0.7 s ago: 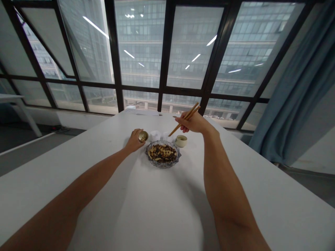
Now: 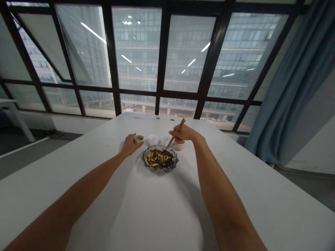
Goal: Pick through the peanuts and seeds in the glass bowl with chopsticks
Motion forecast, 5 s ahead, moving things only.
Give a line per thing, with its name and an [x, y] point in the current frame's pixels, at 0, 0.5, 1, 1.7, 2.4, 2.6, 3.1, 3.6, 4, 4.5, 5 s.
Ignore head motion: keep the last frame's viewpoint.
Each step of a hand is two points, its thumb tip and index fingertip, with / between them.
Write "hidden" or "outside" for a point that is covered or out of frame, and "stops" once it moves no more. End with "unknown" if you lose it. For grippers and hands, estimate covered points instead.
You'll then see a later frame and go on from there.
pair of wooden chopsticks: [176, 134] [174, 135] [175, 134] [181, 125] [181, 125] [178, 124] [176, 125] [176, 135] [173, 139] [167, 134] [172, 131]
glass bowl of peanuts and seeds: [160, 160] [151, 173] [152, 173] [160, 156] stops
small white cup: [152, 140] [152, 140] [152, 140] [152, 140] [154, 134] [155, 134] [154, 138] stops
left hand: [142, 142]/[137, 135] [152, 150]/[148, 151] [151, 159]/[149, 159] [153, 142]/[148, 143] [153, 140]/[157, 128] [155, 139]/[157, 128] [156, 140]/[153, 134] [152, 149]/[151, 140] [151, 148]/[150, 140] [143, 139]/[140, 133] [144, 142]/[136, 134]
right hand: [167, 133]/[174, 137] [167, 135]/[174, 139] [167, 134]/[173, 137] [171, 123]/[178, 129] [172, 123]/[178, 129] [169, 120]/[175, 127] [167, 122]/[172, 129] [168, 136]/[175, 139] [163, 139]/[172, 141] [160, 134]/[165, 137] [165, 129]/[171, 133]

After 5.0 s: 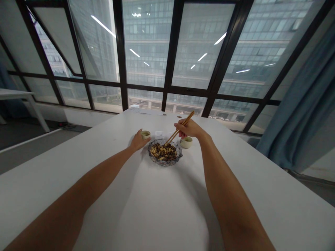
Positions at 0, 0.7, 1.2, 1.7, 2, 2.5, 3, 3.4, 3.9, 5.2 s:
pair of wooden chopsticks: [180, 128] [184, 126] [184, 128] [161, 125] [167, 123] [170, 131] [181, 126] [187, 127] [185, 130] [194, 120]
left hand: [150, 138]/[142, 129] [150, 140]/[143, 131] [149, 142]/[145, 130] [149, 142]/[147, 131] [149, 143]/[148, 131] [151, 140]/[145, 131] [151, 140]/[144, 131] [149, 136]/[143, 131] [149, 136]/[144, 130] [166, 136]/[162, 126]
right hand: [172, 125]/[178, 130] [175, 123]/[182, 128] [173, 127]/[181, 132] [153, 121]/[160, 128] [158, 120]/[164, 128] [161, 130]/[168, 135] [170, 124]/[177, 129] [176, 125]/[184, 130] [174, 128]/[183, 133] [185, 117]/[189, 124]

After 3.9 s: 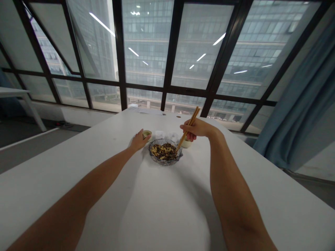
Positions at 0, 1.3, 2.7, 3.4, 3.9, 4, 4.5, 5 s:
pair of wooden chopsticks: [187, 130] [196, 120] [192, 124] [181, 130] [180, 132] [182, 130] [178, 131] [175, 133]
left hand: [150, 135]/[144, 130] [167, 135]/[163, 126] [172, 137]/[171, 129] [152, 141]/[146, 147] stops
right hand: [177, 128]/[185, 132] [187, 117]/[191, 123] [182, 120]/[188, 128] [171, 129]/[178, 133] [170, 135]/[179, 137] [173, 131]/[180, 135] [167, 135]/[175, 138] [163, 137]/[173, 139]

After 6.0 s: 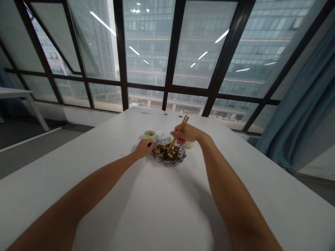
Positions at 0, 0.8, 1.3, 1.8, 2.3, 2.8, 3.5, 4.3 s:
pair of wooden chopsticks: [178, 134] [207, 163] [203, 169] [206, 164] [207, 168] [205, 160] [204, 161] [207, 165]
left hand: [155, 143]/[151, 148] [156, 143]/[150, 149] [156, 143]/[150, 149] [156, 144]/[150, 149] [154, 139]/[149, 145] [158, 140]/[156, 129] [152, 140]/[152, 132] [160, 137]/[164, 126]
right hand: [167, 135]/[176, 138] [196, 151]/[194, 158] [194, 157]/[192, 163] [201, 155]/[198, 160] [194, 157]/[192, 160] [200, 151]/[195, 156] [199, 153]/[195, 159] [197, 155]/[194, 159]

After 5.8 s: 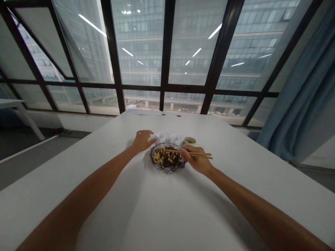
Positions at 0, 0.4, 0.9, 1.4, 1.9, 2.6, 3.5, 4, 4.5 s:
pair of wooden chopsticks: [188, 153] [199, 151] [196, 152] [203, 159] [209, 169] [204, 162] [197, 180] [205, 174] [208, 164]
left hand: [155, 139]/[154, 134] [152, 144]/[153, 143] [151, 145]/[152, 146] [148, 144]/[146, 135] [147, 144]/[143, 134] [147, 144]/[143, 134] [148, 145]/[144, 134] [147, 143]/[142, 134] [160, 137]/[153, 128]
right hand: [179, 149]/[180, 156] [189, 144]/[189, 154] [185, 149]/[187, 155] [201, 150]/[196, 155] [194, 159]/[192, 163] [201, 155]/[196, 159] [188, 179]/[185, 177] [194, 165]/[190, 168] [204, 154]/[198, 158]

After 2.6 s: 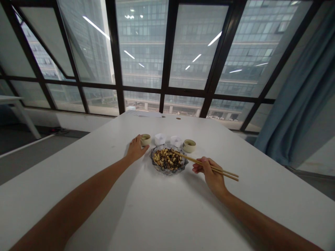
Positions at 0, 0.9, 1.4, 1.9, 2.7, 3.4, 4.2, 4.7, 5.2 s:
pair of wooden chopsticks: [205, 165] [198, 182] [206, 176] [209, 166] [207, 169] [215, 162] [219, 148] [193, 152] [191, 157]
left hand: [147, 146]/[143, 136] [148, 147]/[145, 135] [147, 145]/[143, 136] [160, 139]/[154, 130] [160, 141]/[158, 129] [177, 144]/[181, 130] [178, 144]/[178, 134] [164, 140]/[164, 139] [155, 148]/[154, 150]
right hand: [202, 157]/[196, 162] [189, 181]/[185, 179] [195, 167]/[191, 170] [205, 156]/[199, 160] [200, 161]/[194, 165] [213, 153]/[206, 156] [209, 138]/[203, 149] [183, 147]/[186, 157] [181, 153]/[184, 162]

